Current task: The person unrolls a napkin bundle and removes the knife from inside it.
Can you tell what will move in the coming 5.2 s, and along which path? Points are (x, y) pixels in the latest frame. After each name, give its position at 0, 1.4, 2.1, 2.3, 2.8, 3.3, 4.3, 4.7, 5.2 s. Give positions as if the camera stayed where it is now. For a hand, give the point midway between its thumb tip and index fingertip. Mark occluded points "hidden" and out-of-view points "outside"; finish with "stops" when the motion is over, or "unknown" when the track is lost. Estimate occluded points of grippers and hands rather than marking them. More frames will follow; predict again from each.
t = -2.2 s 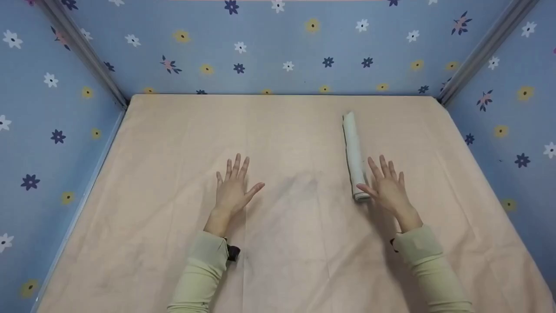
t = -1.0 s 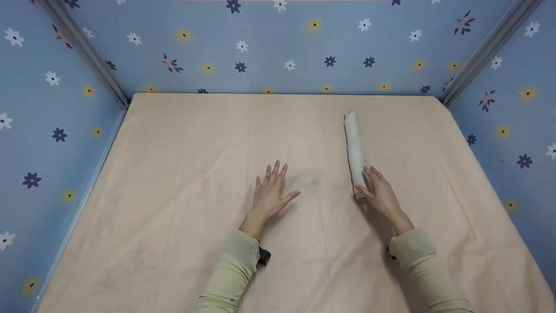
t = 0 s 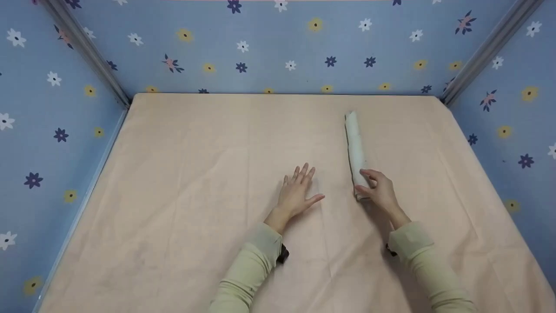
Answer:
right hand: (351, 174) (354, 175) (355, 175) (356, 174) (357, 174) (359, 174) (365, 174) (366, 172) (371, 173)

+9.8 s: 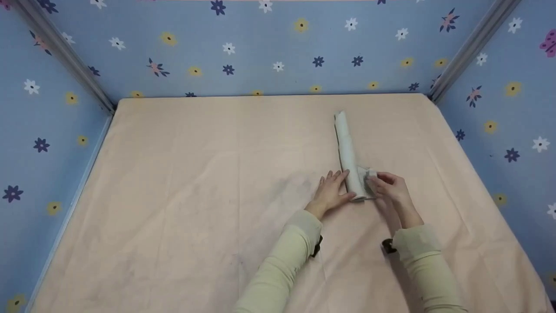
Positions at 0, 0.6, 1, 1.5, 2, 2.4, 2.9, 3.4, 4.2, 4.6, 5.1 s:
right hand: (366, 172) (378, 170) (384, 171) (392, 171) (396, 170) (383, 171) (372, 172) (364, 176) (361, 181) (361, 181) unknown

